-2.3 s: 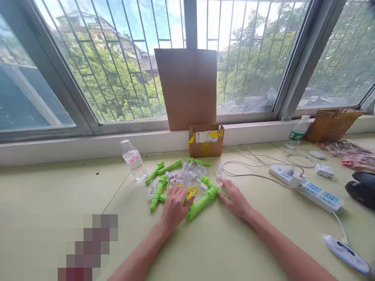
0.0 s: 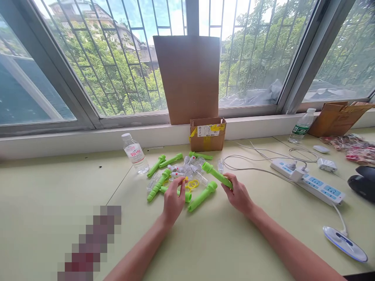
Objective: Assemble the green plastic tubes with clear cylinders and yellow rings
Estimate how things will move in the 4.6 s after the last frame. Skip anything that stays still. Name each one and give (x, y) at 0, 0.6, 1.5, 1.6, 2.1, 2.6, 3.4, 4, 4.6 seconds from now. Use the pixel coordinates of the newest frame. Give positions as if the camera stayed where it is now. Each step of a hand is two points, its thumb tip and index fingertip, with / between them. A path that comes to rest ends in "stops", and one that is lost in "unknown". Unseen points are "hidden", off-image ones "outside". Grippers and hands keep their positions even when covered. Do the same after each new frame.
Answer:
green plastic tube: (217, 175) (211, 185) (209, 189) (208, 189) (211, 196) (212, 201) (220, 205) (220, 205) (218, 203)
yellow ring: (186, 180) (190, 182) (193, 184) (193, 185) (198, 188) (204, 192) (219, 182) (221, 183) (221, 184)
left hand: (184, 184)/(186, 180) (186, 187)/(189, 182) (192, 190)/(191, 182) (196, 193)/(192, 183) (200, 197)/(200, 189) (205, 204)/(205, 192) (217, 219)/(212, 210) (218, 218)/(213, 197) (222, 218)/(211, 192)
right hand: (224, 185)/(222, 177) (223, 189)/(214, 183) (222, 191)/(212, 186) (222, 192)/(212, 186) (216, 201)/(209, 188) (214, 206)/(205, 190) (213, 195)/(216, 186) (213, 197)/(218, 188) (213, 199)/(219, 190)

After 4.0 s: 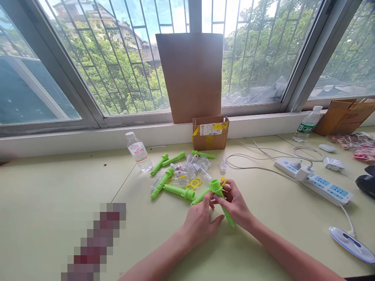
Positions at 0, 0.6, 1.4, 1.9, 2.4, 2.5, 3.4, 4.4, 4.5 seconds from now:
green plastic tube: (223, 204) (220, 202) (211, 194) stops
left hand: (220, 216)/(215, 195) (224, 217)/(213, 190) (208, 203)/(207, 194) (207, 201)/(207, 195) (206, 200)/(206, 195) (206, 200)/(206, 195) (205, 200)/(207, 193) (210, 203)/(211, 198) (211, 203)/(211, 198)
right hand: (216, 196)/(220, 187) (216, 197)/(221, 189) (228, 183)/(226, 183) (226, 184)/(222, 181) (222, 189)/(224, 184) (222, 189)/(226, 186) (222, 192)/(226, 190) (220, 196)/(227, 193) (219, 198)/(226, 191)

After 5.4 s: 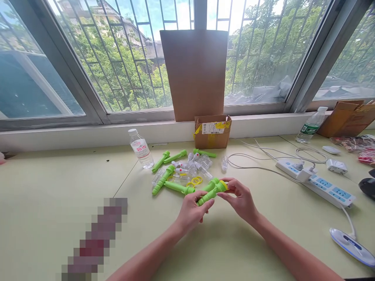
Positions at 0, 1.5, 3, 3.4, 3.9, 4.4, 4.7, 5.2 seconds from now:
left hand: (215, 201)/(213, 200) (211, 195)/(212, 205) (213, 197)/(211, 204) (211, 195)/(209, 205) (209, 195)/(212, 207) (217, 204)/(208, 200) (215, 202)/(208, 202) (214, 198)/(209, 203)

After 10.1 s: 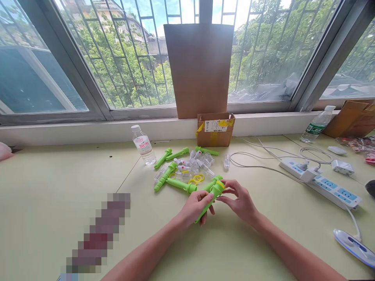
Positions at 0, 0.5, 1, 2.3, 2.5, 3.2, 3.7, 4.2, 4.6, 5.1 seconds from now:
green plastic tube: (210, 201) (211, 199) (214, 196) (213, 196) (212, 197) (213, 195) (212, 191) stops
left hand: (215, 193)/(214, 204) (215, 195)/(209, 210) (221, 219)/(211, 211) (221, 205)/(212, 214) (222, 210)/(210, 214) (219, 206)/(213, 200) (214, 198)/(212, 194) (209, 196)/(209, 189) stops
right hand: (219, 197)/(224, 190) (218, 199)/(225, 194) (221, 196)/(226, 191) (221, 199)/(226, 196) (220, 200)/(225, 197) (222, 197)/(226, 195) (224, 194)/(227, 192) (225, 191)/(230, 188) (224, 190)/(230, 183) (224, 190)/(229, 185)

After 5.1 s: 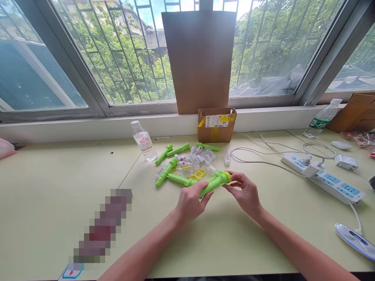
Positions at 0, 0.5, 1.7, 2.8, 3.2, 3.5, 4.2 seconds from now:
left hand: (210, 193)/(210, 185) (211, 191)/(210, 188) (210, 184)/(209, 190) (212, 191)/(208, 188) (213, 188)/(210, 192) (214, 190)/(209, 187) (213, 193)/(211, 189)

